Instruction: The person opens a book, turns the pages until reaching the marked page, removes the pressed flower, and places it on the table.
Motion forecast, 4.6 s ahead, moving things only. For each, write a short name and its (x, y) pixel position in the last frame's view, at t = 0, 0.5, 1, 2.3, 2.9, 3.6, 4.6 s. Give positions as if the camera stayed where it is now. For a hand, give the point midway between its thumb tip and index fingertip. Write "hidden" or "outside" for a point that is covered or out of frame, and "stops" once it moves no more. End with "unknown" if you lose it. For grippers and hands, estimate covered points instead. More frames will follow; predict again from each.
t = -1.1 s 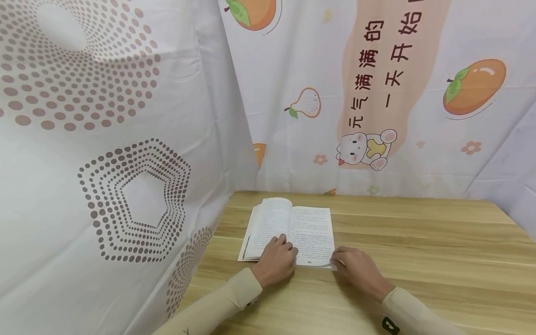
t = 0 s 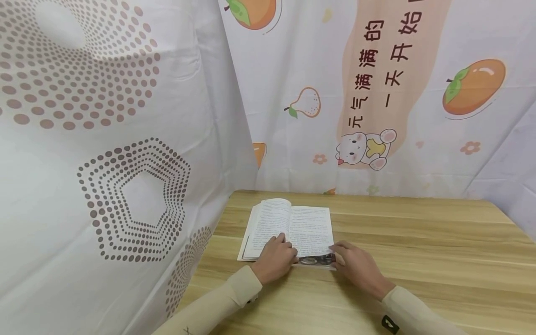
left hand: (294, 261) (294, 250) (289, 257) (297, 269) (295, 251) (289, 258) (296, 266)

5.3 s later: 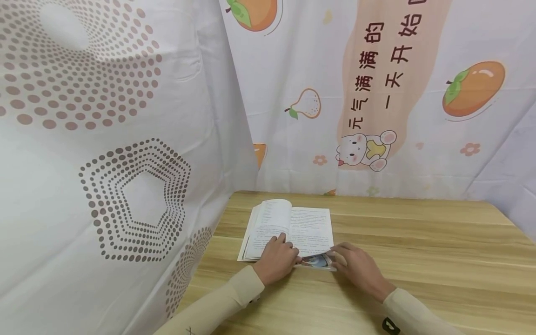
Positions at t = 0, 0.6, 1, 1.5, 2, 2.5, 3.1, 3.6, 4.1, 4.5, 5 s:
left hand: (295, 261) (290, 244) (292, 245) (289, 258) (298, 265) (296, 263) (288, 244) (289, 256) (295, 262) stops

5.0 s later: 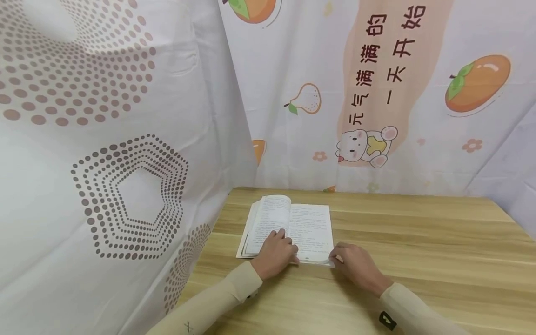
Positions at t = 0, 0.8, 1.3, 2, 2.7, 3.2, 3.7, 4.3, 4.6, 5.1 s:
left hand: (295, 261) (290, 247) (291, 256) (295, 264) (292, 255) (288, 247) (286, 255) (293, 262) (292, 260) (290, 256)

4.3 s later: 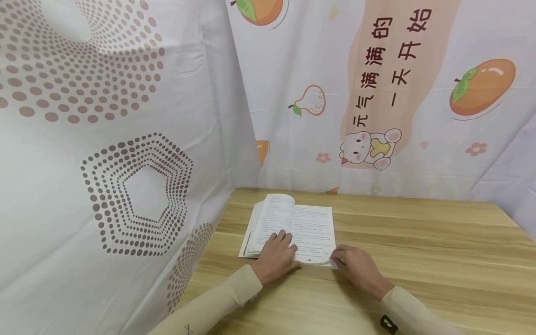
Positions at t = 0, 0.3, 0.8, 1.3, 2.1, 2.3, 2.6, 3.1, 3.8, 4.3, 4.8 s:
left hand: (295, 263) (294, 261) (292, 257) (289, 245) (286, 254) (285, 252) (286, 247) stops
right hand: (333, 263) (332, 264) (330, 256) (332, 257) (328, 263) (328, 262) (327, 257) (318, 245) (316, 240) stops

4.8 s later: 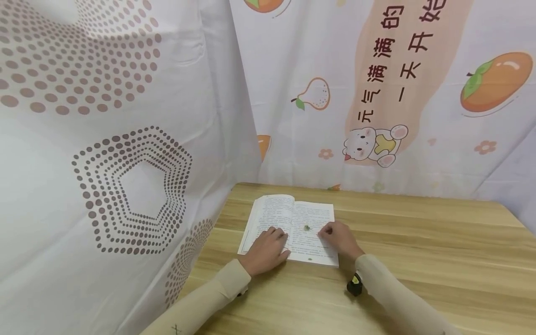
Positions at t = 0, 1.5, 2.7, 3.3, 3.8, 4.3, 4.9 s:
small pressed flower with stem: (309, 229) (330, 226) (351, 230) (365, 232) (373, 237) (374, 240) (368, 240)
right hand: (320, 237) (342, 236) (363, 241) (376, 244) (386, 249) (388, 253) (380, 252)

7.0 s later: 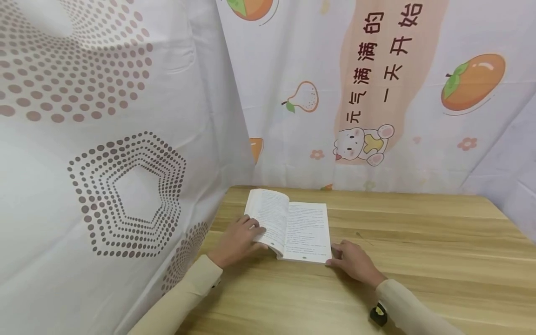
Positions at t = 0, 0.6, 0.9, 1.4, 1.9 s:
illustrated paperback book: (286, 229) (288, 228) (289, 227) (296, 229) (305, 228)
left hand: (263, 242) (264, 232) (265, 223) (281, 222) (304, 244)

